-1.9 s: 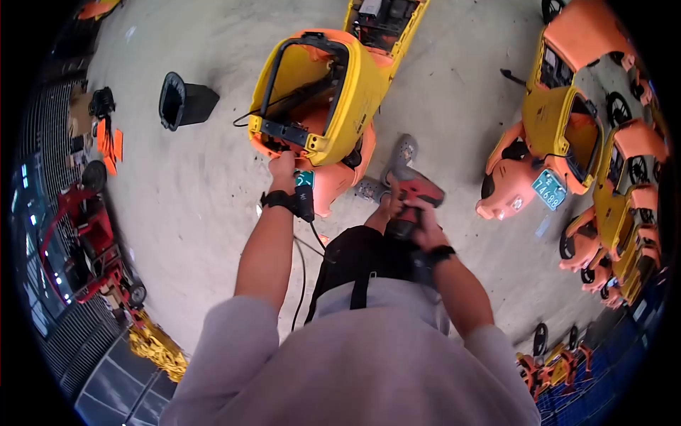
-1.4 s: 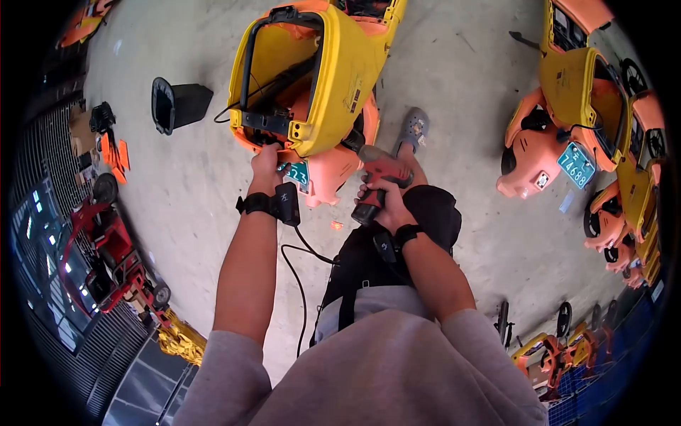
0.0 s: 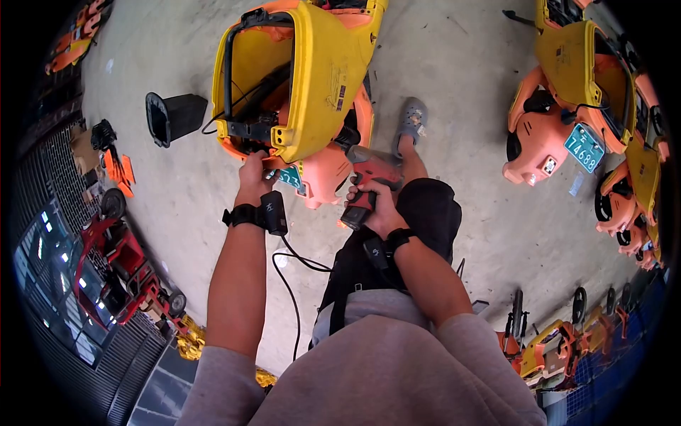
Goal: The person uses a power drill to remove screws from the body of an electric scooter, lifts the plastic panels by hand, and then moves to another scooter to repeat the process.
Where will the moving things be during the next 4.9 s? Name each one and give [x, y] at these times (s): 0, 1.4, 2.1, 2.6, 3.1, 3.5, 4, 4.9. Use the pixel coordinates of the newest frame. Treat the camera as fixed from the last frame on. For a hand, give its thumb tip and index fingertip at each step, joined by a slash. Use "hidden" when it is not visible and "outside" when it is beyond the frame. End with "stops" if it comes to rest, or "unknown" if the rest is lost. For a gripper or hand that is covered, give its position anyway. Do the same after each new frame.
red and black cordless drill: hidden [373, 176] [373, 178] [377, 172] [382, 162] [419, 181] [514, 201] [359, 272]
left hand: [264, 151]/[265, 151] [263, 152]/[266, 151] [263, 150]/[264, 150] [320, 169]/[324, 164] [344, 142]/[347, 142] [335, 184]/[338, 181] [255, 246]/[256, 236] [288, 323]/[289, 317]

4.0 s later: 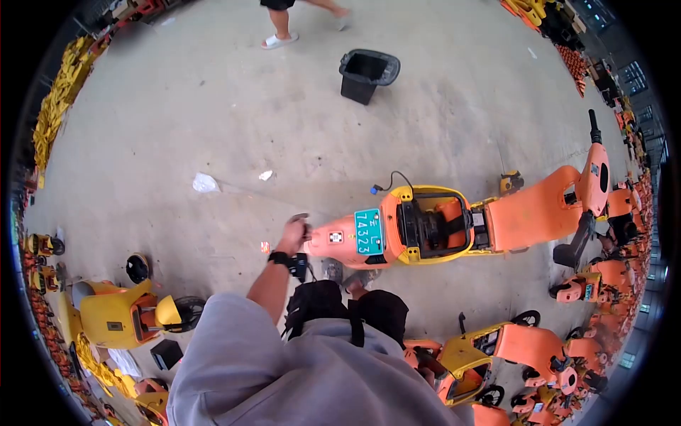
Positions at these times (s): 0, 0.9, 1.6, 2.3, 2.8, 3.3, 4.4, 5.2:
red and black cordless drill: [429, 364] [354, 325] [312, 274] [322, 258] [309, 200] [311, 189] [309, 175] [311, 185]
left hand: [302, 219]/[308, 216] [183, 242]/[190, 241] [182, 198]/[187, 202] [343, 51]/[340, 58] [374, 55]/[369, 60] [328, 51]/[329, 54] [334, 56]/[344, 56] [350, 32]/[358, 28]
right hand: [426, 366]/[422, 366] [344, 294]/[346, 298] [321, 239]/[329, 243] [331, 278]/[332, 289] [288, 193]/[286, 210] [295, 175]/[287, 187] [333, 167]/[324, 184] [297, 173]/[285, 187]

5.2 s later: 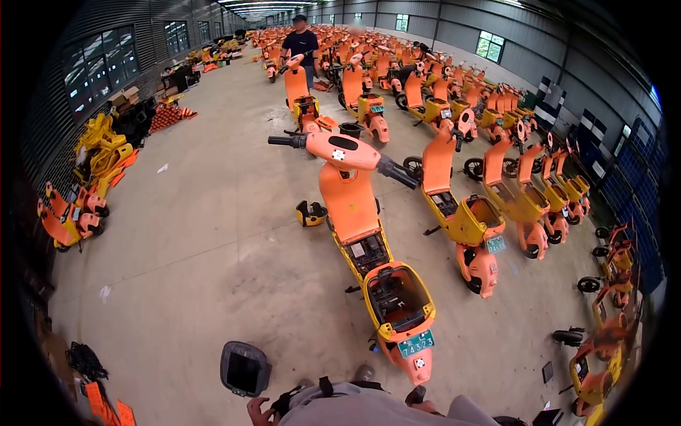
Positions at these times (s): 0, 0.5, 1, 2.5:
red and black cordless drill: [416, 396] [419, 371] [413, 320] [411, 325]
right hand: [411, 408]/[420, 410] [412, 383]/[425, 376] [406, 333]/[423, 327] [401, 375]/[406, 375]

